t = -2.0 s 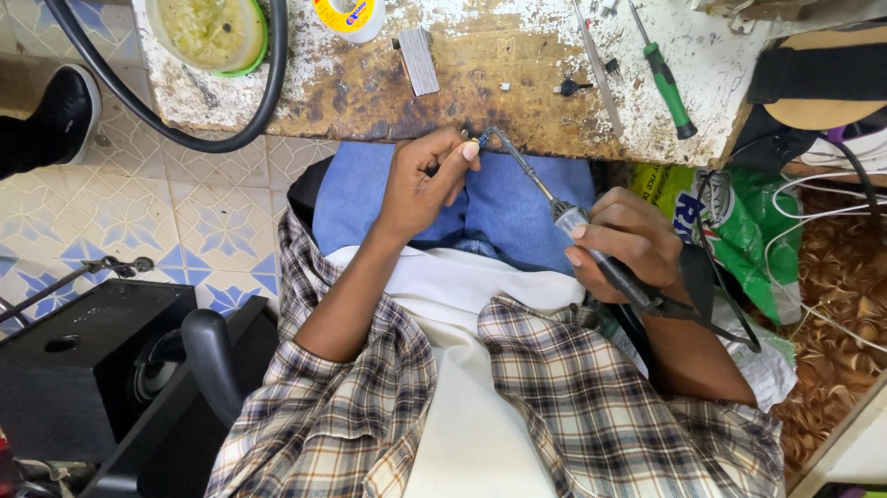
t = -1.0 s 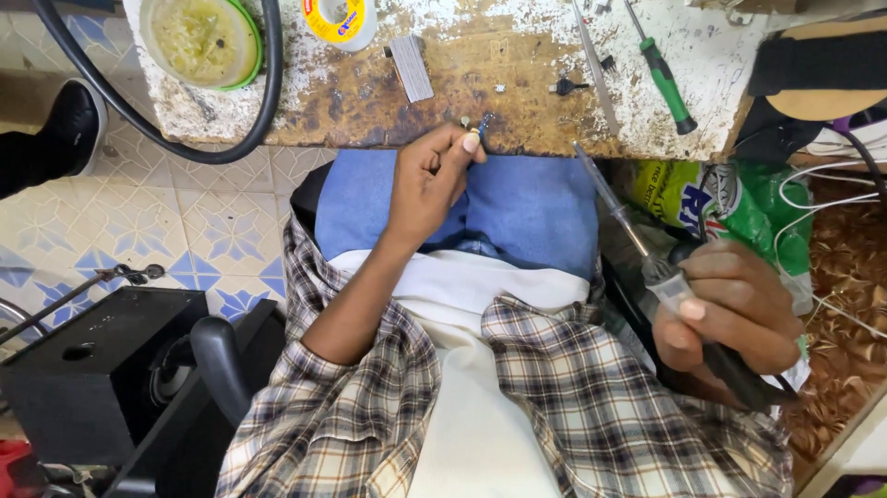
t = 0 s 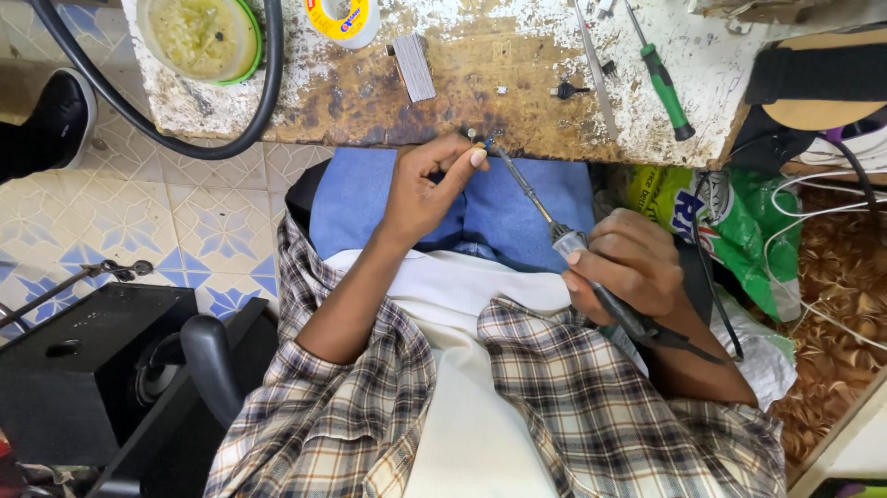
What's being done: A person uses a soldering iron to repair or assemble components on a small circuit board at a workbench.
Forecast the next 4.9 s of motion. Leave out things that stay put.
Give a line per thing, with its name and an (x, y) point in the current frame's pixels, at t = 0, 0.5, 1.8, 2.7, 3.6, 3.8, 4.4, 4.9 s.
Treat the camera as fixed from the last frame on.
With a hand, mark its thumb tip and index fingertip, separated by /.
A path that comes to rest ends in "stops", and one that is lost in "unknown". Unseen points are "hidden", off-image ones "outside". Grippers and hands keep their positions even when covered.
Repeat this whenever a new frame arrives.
soldering iron: (568, 245) (565, 243) (573, 257) (605, 277) (562, 241) (562, 239) (576, 255) (661, 296)
right hand: (566, 277)/(559, 258) (563, 274)/(555, 255) (571, 289)/(565, 280) (604, 309)/(609, 293) (560, 271)/(554, 253) (558, 269)/(552, 252) (572, 289)/(571, 274) (664, 339)/(675, 312)

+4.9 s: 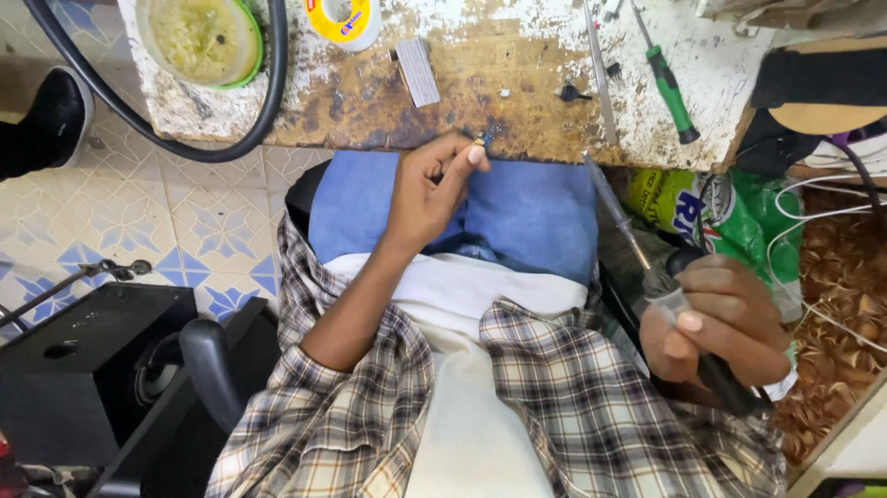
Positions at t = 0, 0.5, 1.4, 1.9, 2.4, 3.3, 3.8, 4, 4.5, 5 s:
soldering iron: (667, 302) (617, 291) (590, 284) (587, 280) (586, 281) (615, 277) (596, 275) (578, 277) (578, 269) (589, 267)
small blue circuit board: (484, 140) (491, 172) (483, 176) (485, 174) (485, 171) (487, 177) (483, 176) (482, 169) stops
left hand: (479, 147)/(484, 172) (484, 179)/(475, 207) (479, 184)/(459, 203) (481, 179)/(467, 204) (481, 177)/(466, 202) (478, 183)/(455, 205) (474, 180)/(453, 204) (475, 174)/(460, 200) (475, 167)/(461, 196) (474, 166)/(461, 194)
right hand: (670, 345)/(681, 318) (623, 324)/(630, 302) (595, 311)/(598, 293) (584, 309)/(589, 301) (583, 304)/(590, 304) (618, 307)/(623, 291) (594, 305)/(601, 290) (580, 307)/(582, 291) (579, 297)/(583, 282) (593, 294)/(598, 279)

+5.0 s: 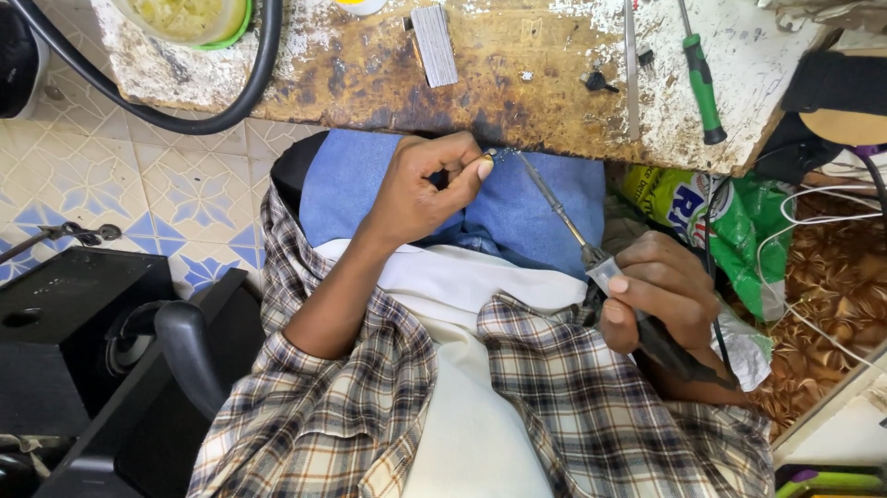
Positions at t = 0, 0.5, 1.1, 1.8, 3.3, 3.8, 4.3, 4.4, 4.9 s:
soldering iron: (604, 273) (704, 306) outside (631, 228) (616, 207) (613, 209) stops
small blue circuit board: (496, 154) (475, 128) (474, 133) (486, 139) stops
left hand: (487, 156)/(470, 185) (462, 136)/(458, 171) (461, 141)/(448, 176) (480, 140)/(463, 182) (481, 139)/(475, 173) stops
right hand: (607, 301)/(612, 286) (647, 304)/(645, 297) (815, 179)/outside (634, 243)/(646, 219) (626, 222)/(642, 216) (622, 226)/(634, 215) (618, 229)/(628, 217) (619, 227)/(627, 215) (616, 234)/(624, 221)

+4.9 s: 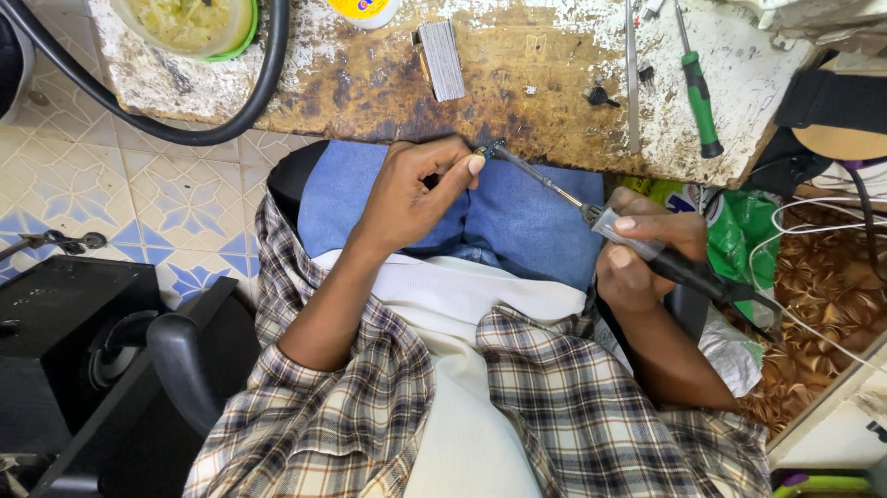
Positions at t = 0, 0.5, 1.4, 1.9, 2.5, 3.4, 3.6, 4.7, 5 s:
soldering iron: (611, 227) (636, 220) (660, 157) (722, 163) (706, 177) (650, 191) (650, 192) (663, 192) (672, 194)
small blue circuit board: (488, 151) (488, 152) outside (452, 210) (461, 191) (471, 189) (469, 187) (465, 185) (436, 203)
solder wire spool with yellow label: (363, 8) (363, 8) outside (472, 199) (484, 144) (475, 141) (474, 140) (465, 134) (451, 155)
left hand: (482, 151)/(472, 188) (482, 158)/(471, 190) (361, 3)/(372, 26) (434, 228)/(423, 228) (457, 208)/(438, 218) (466, 202)/(465, 215) (466, 201)/(467, 214) (460, 199)/(461, 210) (437, 219)/(440, 227)
right hand: (616, 247)/(624, 234) (643, 243)/(657, 230) (678, 197)/(681, 162) (733, 207)/(753, 171) (717, 210)/(734, 184) (676, 199)/(666, 181) (676, 200)/(666, 184) (693, 200)/(680, 183) (703, 201)/(688, 183)

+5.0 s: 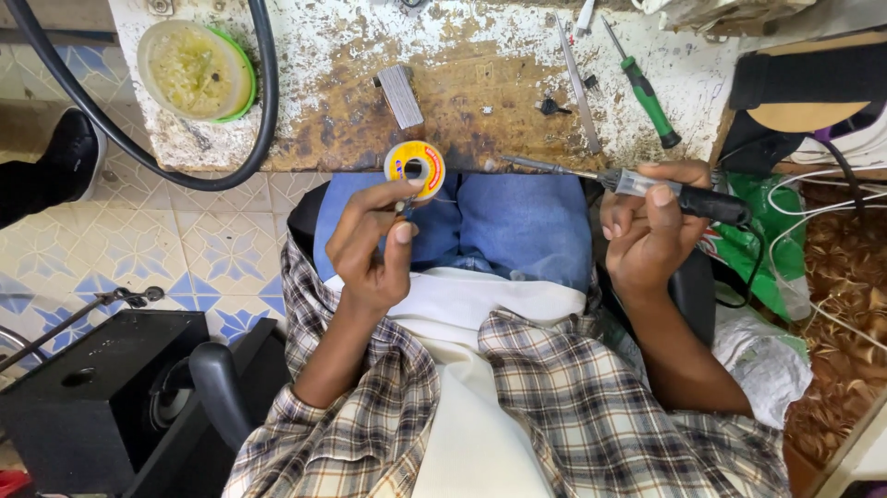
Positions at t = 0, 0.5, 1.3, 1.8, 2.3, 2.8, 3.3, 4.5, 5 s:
soldering iron: (633, 184) (654, 202) (804, 356) (644, 211) (630, 197) (633, 187) (633, 188) (645, 195) (644, 200)
small blue circuit board: (403, 212) (303, 151) (483, 171) (499, 169) (497, 161) (492, 165) (494, 166) (502, 171) (500, 173)
solder wire spool with yellow label: (414, 170) (307, 101) stops
left hand: (403, 224)/(413, 233) (298, 172)/(323, 181) (476, 179)/(478, 214) (490, 179)/(495, 209) (490, 173)/(495, 200) (484, 176)/(501, 195) (488, 178)/(505, 196) (503, 188)/(512, 198) (496, 184)/(512, 206)
right hand: (661, 186)/(649, 172) (678, 221)/(689, 203) (742, 363)/(816, 388) (661, 218)/(673, 206) (643, 206)/(655, 195) (647, 199)/(657, 184) (648, 197)/(661, 184) (658, 206)/(673, 193) (657, 210)/(667, 196)

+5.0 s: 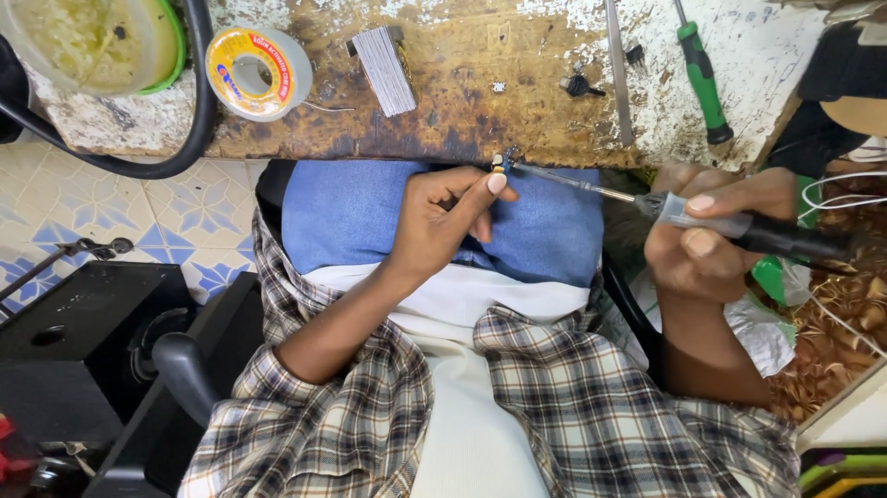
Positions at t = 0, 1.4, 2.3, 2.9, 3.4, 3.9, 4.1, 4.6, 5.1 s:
soldering iron: (676, 210) (653, 205) (654, 205) (690, 225) (676, 178) (664, 175) (663, 172) (662, 172) (661, 181)
right hand: (691, 225)/(706, 209) (671, 221)/(676, 212) (671, 218)/(679, 210) (694, 265)/(737, 221) (704, 167)/(726, 168) (697, 167)/(713, 166) (698, 165)/(712, 164) (700, 166)/(711, 167) (698, 173)/(712, 172)

